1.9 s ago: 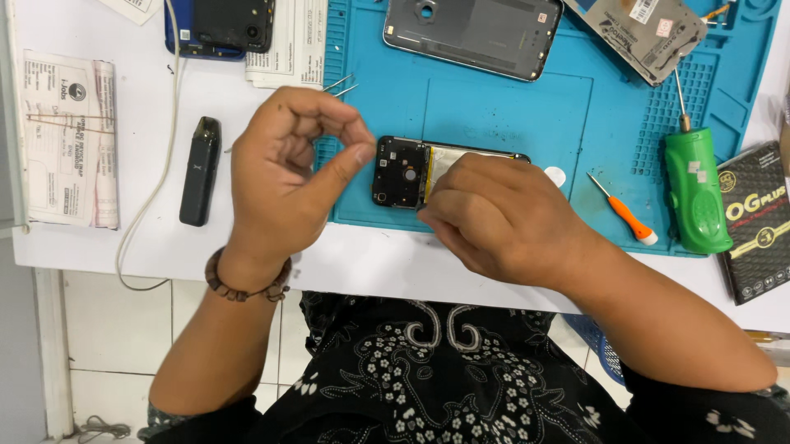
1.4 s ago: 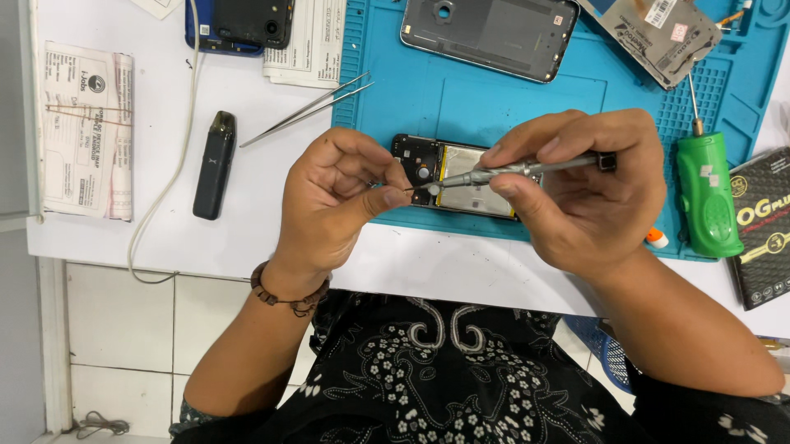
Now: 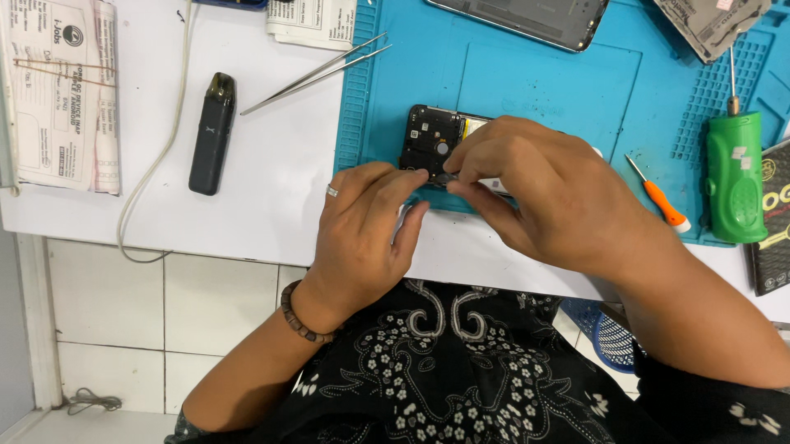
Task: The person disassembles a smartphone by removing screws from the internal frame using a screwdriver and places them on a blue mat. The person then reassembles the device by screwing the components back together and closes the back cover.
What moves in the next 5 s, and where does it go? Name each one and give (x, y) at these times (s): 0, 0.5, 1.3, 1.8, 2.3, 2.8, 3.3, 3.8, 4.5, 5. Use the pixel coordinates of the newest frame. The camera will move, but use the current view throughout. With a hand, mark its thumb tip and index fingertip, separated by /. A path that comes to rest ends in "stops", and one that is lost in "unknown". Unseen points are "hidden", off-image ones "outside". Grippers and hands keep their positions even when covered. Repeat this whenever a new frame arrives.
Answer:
silver precision screwdriver: (444, 179) hidden hidden hidden hidden hidden (497, 172) (511, 176) (431, 190) hidden
left hand: (421, 199)/(422, 177) (439, 109)/(440, 96) (516, 26)/(507, 36) (514, 29)/(505, 41) (514, 30)/(500, 39) (495, 22)/(500, 17) (384, 189)/(365, 169) (397, 196)/(379, 179) (400, 195)/(397, 169) (399, 199)/(398, 174)
right hand: (454, 187)/(474, 176) (452, 186)/(466, 193) (467, 191)/(466, 202) (494, 184)/(484, 202) (485, 187)/(477, 204) (470, 189)/(473, 180) (482, 182)/(548, 156) (494, 188)/(561, 162) (442, 200)/(463, 192) (426, 182)/(431, 186)

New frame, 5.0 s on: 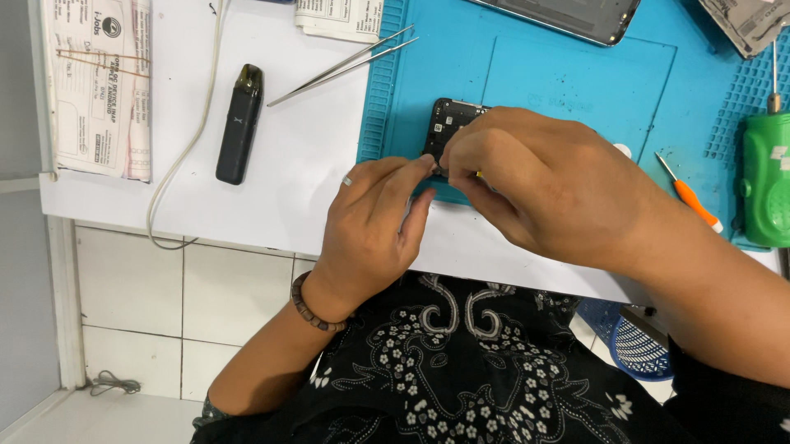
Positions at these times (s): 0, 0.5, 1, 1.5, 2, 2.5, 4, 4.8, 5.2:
smartphone body with exposed battery: (467, 126) (467, 126) (467, 126) (467, 126) (467, 126) (467, 126) (467, 126) (467, 126) (494, 153)
silver precision screwdriver: hidden hidden hidden (445, 174) hidden hidden (678, 81) (690, 92) (690, 92)
small orange screwdriver: (690, 197) (690, 197) (690, 197) (690, 197) (690, 197) (690, 197) (690, 197) (716, 134) (719, 171)
left hand: (428, 188)/(428, 163) (417, 185)/(414, 158) (417, 180)/(413, 147) (417, 179)/(413, 147) (420, 177)/(414, 146) (418, 180)/(414, 146) (432, 182)/(425, 153) (458, 182)/(448, 143) (458, 182)/(465, 111)
right hand: (460, 169)/(466, 173) (433, 204)/(466, 174) (457, 173)/(464, 173) (429, 189)/(475, 181) (437, 199)/(462, 179) (448, 185)/(463, 181) (688, 89)/(708, 87) (743, 144)/(734, 140) (559, 202)/(592, 125)

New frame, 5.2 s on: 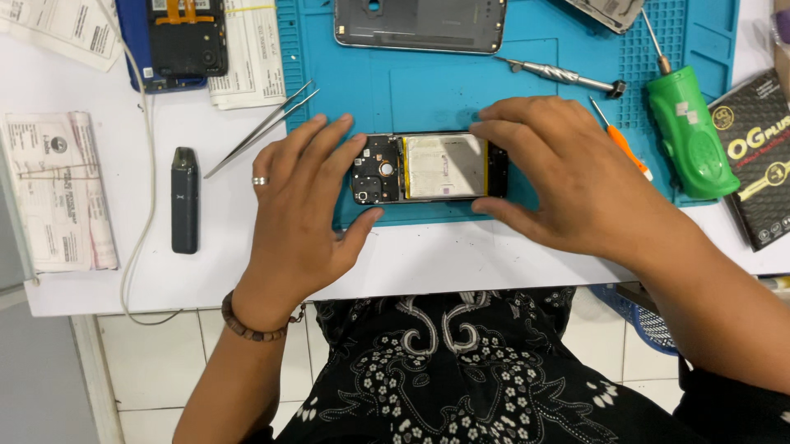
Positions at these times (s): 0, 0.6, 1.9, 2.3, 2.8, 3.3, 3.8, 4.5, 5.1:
smartphone body with exposed battery: (428, 168) (431, 170) (435, 165) (452, 178) (475, 141) (477, 116) (490, 105) (508, 89) (432, 161)
gray phone back cover: (420, 22) (420, 22) (420, 22) (420, 22) (420, 22) (430, 7) outside (410, 165) (343, 172)
left hand: (380, 206)/(364, 142) (383, 195)/(373, 143) (403, 170)/(387, 118) (394, 171)/(397, 127) (371, 42)/outside (376, 55)/outside (366, 57)/outside (367, 210)/(325, 128) (353, 218)/(308, 133)
right hand: (476, 203)/(479, 128) (449, 203)/(454, 124) (460, 205)/(468, 112) (506, 220)/(473, 133) (564, 136)/(467, 143) (494, 177)/(530, 76) (502, 164)/(561, 66) (523, 156)/(582, 46) (445, 210)/(453, 126)

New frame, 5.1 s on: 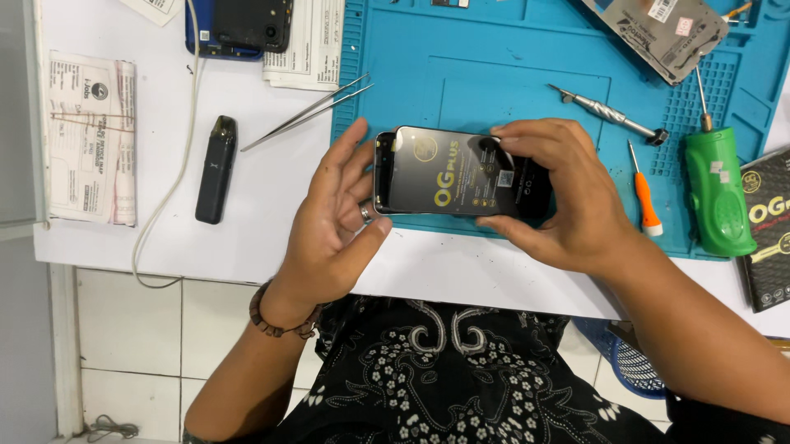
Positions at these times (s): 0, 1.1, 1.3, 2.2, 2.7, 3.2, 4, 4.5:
smartphone body with exposed battery: (469, 174) (448, 191) (451, 191) (464, 196) (468, 212) (500, 202) (504, 179) (501, 188)
gray phone back cover: (385, 170) (433, 158) (437, 158) (457, 172) (464, 189) (501, 193) (512, 160) (507, 176)
left hand: (388, 217)/(360, 126) (407, 172)/(415, 159) (408, 176)/(418, 158) (424, 185)/(431, 172) (428, 198)/(435, 186) (492, 209)/(490, 173) (474, 193)/(483, 147) (485, 176)/(490, 170)
right hand: (479, 224)/(505, 145) (465, 219)/(478, 170) (471, 215)/(483, 174) (471, 216)/(490, 188) (544, 178)/(524, 175) (544, 191)/(526, 176) (557, 187)/(531, 152) (533, 193)/(513, 158)

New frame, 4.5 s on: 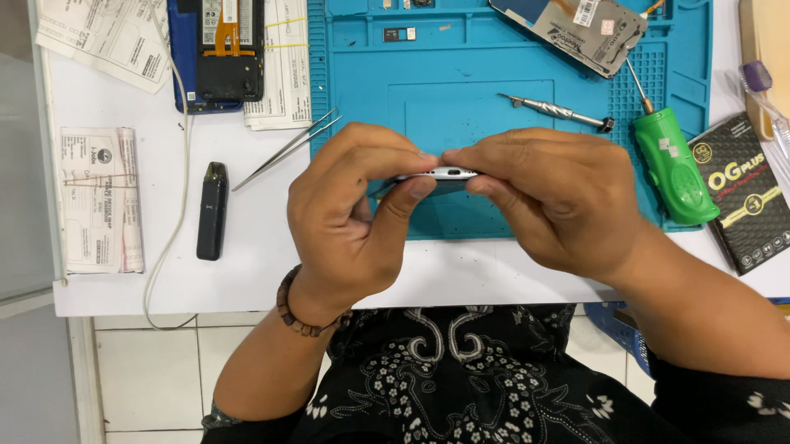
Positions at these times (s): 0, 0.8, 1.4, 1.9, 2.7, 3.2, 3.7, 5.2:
smartphone body with exposed battery: (442, 183) (403, 192) (412, 199) (425, 200) (453, 189) (470, 189) (463, 193) (450, 178)
gray phone back cover: (444, 171) (403, 183) (410, 193) (425, 197) (457, 185) (470, 184) (463, 188) (450, 174)
left hand: (420, 172)/(427, 167) (401, 197)/(392, 162) (384, 204)/(388, 196) (412, 203)/(413, 195) (442, 194)/(445, 187) (458, 184)/(462, 181) (444, 204)/(444, 174) (443, 181)/(443, 170)
right hand: (472, 183)/(453, 156) (441, 185)/(429, 167) (426, 209)/(418, 175) (440, 206)/(429, 176) (469, 215)/(460, 166) (483, 190)/(479, 181) (475, 203)/(477, 179) (454, 181)/(454, 174)

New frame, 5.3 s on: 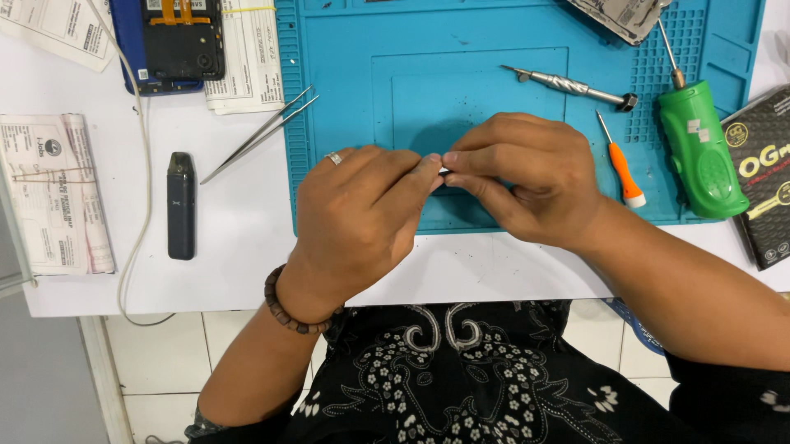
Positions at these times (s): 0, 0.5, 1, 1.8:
left hand: (432, 168)/(435, 162) (422, 175)/(422, 159) (440, 175)/(436, 175) (408, 173)/(405, 164)
right hand: (449, 172)/(447, 167) (459, 170)/(460, 144) (451, 179)/(448, 171) (455, 172)/(461, 156)

